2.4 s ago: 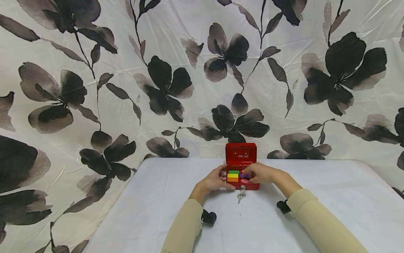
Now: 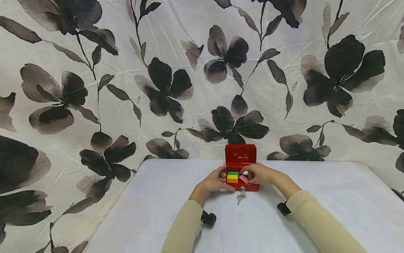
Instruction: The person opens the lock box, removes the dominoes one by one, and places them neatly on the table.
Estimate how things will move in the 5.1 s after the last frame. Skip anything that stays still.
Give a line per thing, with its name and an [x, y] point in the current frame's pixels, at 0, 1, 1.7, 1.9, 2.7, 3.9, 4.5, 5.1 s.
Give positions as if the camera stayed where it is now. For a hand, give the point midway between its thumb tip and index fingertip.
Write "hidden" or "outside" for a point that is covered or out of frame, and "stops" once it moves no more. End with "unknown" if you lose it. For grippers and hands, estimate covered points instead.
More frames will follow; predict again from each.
pink domino: [244, 179] [244, 175] [250, 168] [254, 169] [268, 171] [264, 174] stops
right hand: [237, 178] [237, 175] [242, 170] [246, 170] [259, 172] [257, 175] [256, 175] [260, 178]

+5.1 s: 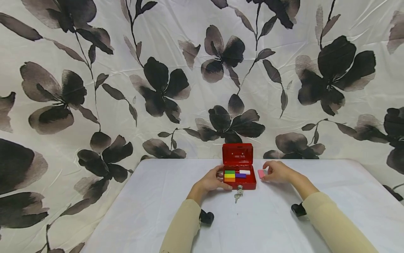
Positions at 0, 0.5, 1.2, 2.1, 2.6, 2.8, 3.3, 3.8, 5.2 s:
right hand: [256, 174] [257, 173] [249, 170] [236, 172] [235, 174] stops

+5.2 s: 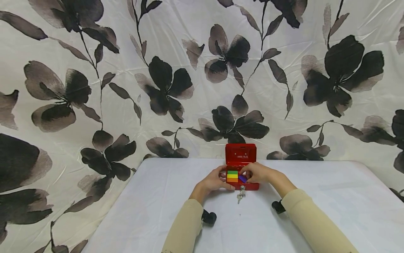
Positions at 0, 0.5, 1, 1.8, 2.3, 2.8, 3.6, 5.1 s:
purple domino: [243, 179] [244, 178] [244, 178] [250, 169] [260, 169] [268, 169] [273, 172] [271, 173]
right hand: [236, 178] [236, 179] [236, 178] [242, 170] [253, 170] [261, 171] [265, 174] [263, 175]

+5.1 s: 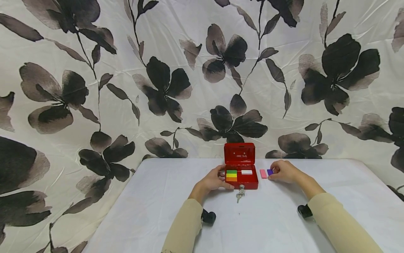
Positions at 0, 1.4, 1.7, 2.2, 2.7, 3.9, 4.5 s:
right hand: [262, 174] [258, 172] [251, 171] [242, 171] [239, 174] [238, 177] [236, 177]

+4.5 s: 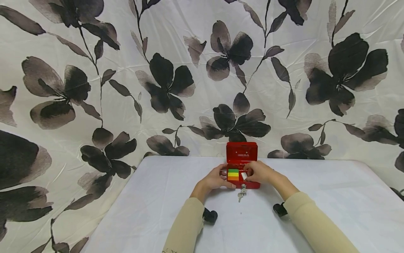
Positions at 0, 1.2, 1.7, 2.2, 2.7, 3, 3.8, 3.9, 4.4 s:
white domino: [244, 176] [244, 174] [246, 171] [251, 169] [262, 168] [269, 168] [279, 169] stops
right hand: [238, 176] [237, 176] [239, 172] [244, 170] [254, 169] [261, 169] [270, 171] stops

